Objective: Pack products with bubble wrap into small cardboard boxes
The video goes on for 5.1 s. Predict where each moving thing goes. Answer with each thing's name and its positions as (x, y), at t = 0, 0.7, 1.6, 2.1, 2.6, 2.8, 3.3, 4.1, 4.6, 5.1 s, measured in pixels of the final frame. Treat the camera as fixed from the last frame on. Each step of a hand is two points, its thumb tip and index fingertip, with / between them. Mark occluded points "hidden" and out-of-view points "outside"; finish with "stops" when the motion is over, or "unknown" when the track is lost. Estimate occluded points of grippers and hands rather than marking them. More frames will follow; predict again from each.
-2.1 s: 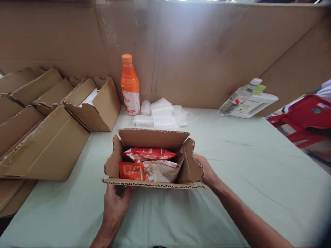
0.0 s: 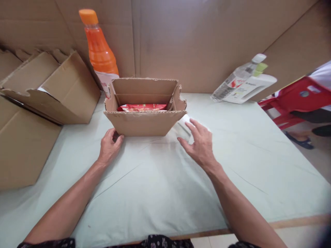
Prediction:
bubble wrap strip: (190, 127) (136, 186) (133, 169) (133, 170) (144, 168) (136, 168) (126, 177) (129, 168) (130, 173) (127, 177)
left hand: (123, 135)/(121, 132) (135, 172)/(134, 160) (113, 177)/(114, 178) unknown
right hand: (178, 137)/(182, 123) (157, 184)/(151, 181) (168, 157)/(164, 151) (165, 158)/(165, 144) (172, 137)/(169, 135) (168, 140)/(162, 139) (150, 185)/(138, 173) (142, 191)/(138, 184) (144, 198)/(141, 187) (141, 197)/(138, 188)

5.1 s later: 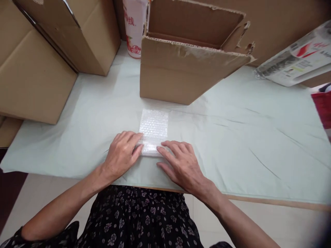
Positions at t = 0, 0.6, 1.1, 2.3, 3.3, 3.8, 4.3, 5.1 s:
cardboard box with red and white snack packets: (187, 55) (187, 55) (187, 55) (187, 55) (212, 111) (196, 100) outside outside
bubble wrap strip: (154, 133) (155, 139) (166, 150) (218, 115) (218, 115) (218, 115) hidden hidden
left hand: (141, 145)/(144, 138) (142, 142)/(142, 132) (159, 155)/(164, 148) (145, 77)/(140, 32) (158, 126)/(156, 113) (158, 125)/(147, 120) (197, 142)/(209, 134) (197, 141)/(207, 138)
right hand: (160, 156)/(157, 148) (162, 151)/(157, 145) (170, 158)/(165, 145) (218, 51)/(208, 54) (213, 139)/(212, 135) (203, 143)/(221, 102) outside outside

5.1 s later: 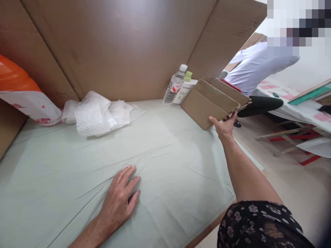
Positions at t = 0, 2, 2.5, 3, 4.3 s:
cardboard box with red and white snack packets: (212, 103) (200, 105) stops
cardboard box with white product carton: (9, 127) outside (77, 165) (22, 177) (6, 183)
right hand: (210, 115)/(227, 110) outside/(73, 205) (99, 188)/(109, 179) (95, 189)/(92, 169) (85, 184)/(87, 162)

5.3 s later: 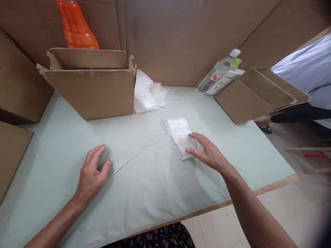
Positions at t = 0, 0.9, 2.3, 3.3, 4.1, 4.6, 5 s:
bubble wrap strip: (182, 138) (125, 210) (107, 159) (112, 174) (113, 178) (111, 181) (122, 168)
left hand: (108, 159)/(105, 146) (128, 199)/(127, 167) (109, 195)/(117, 180) (104, 197)/(108, 184) (107, 175)/(106, 164) (103, 186)/(94, 166) (95, 162)/(81, 138)
right hand: (185, 148)/(187, 135) (139, 163)/(139, 161) (132, 171)/(129, 155) (129, 190)/(125, 182) (121, 180)/(120, 159) (125, 178)/(120, 172) (131, 170)/(128, 167)

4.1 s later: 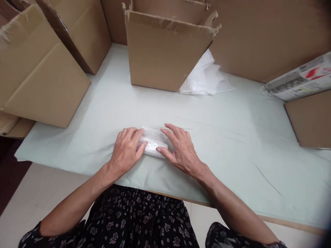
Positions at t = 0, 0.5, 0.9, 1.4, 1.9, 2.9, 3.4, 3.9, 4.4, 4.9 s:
cardboard box with white product carton: (165, 48) (165, 48) (165, 48) (170, 51) (154, 104) (149, 95) (155, 102) (155, 104) (164, 101) (160, 96)
bubble wrap strip: (154, 143) (151, 144) (165, 139) (179, 137) (260, 100) (140, 108) (118, 69) (119, 85) (125, 72) (125, 72)
left hand: (144, 139)/(145, 130) (142, 146)/(135, 128) (149, 122)/(145, 94) (159, 39)/(164, 45) (109, 126)/(122, 124) (106, 121)/(112, 119) (109, 119)/(113, 115) (114, 111)/(96, 81) (115, 110)/(110, 89) (135, 108)/(128, 91)
right hand: (157, 149)/(160, 131) (162, 148)/(157, 141) (172, 143)/(167, 140) (186, 141)/(181, 139) (271, 125)/(283, 92) (152, 105)/(159, 113) (113, 39)/(129, 60) (112, 68)/(116, 80) (142, 51)/(135, 60) (192, 130)/(193, 115)

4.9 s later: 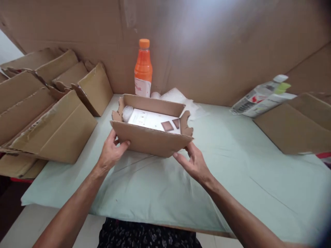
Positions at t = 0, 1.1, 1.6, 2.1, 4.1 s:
cardboard box with white product carton: (151, 129) (252, 169) outside outside hidden
left hand: (133, 140)/(127, 128) (208, 169)/(203, 147) (206, 181)/(210, 174) (206, 182)/(213, 179) (200, 219)/(202, 208)
right hand: (177, 153)/(177, 141) (280, 204)/(304, 186) outside outside (221, 154)/(217, 149)

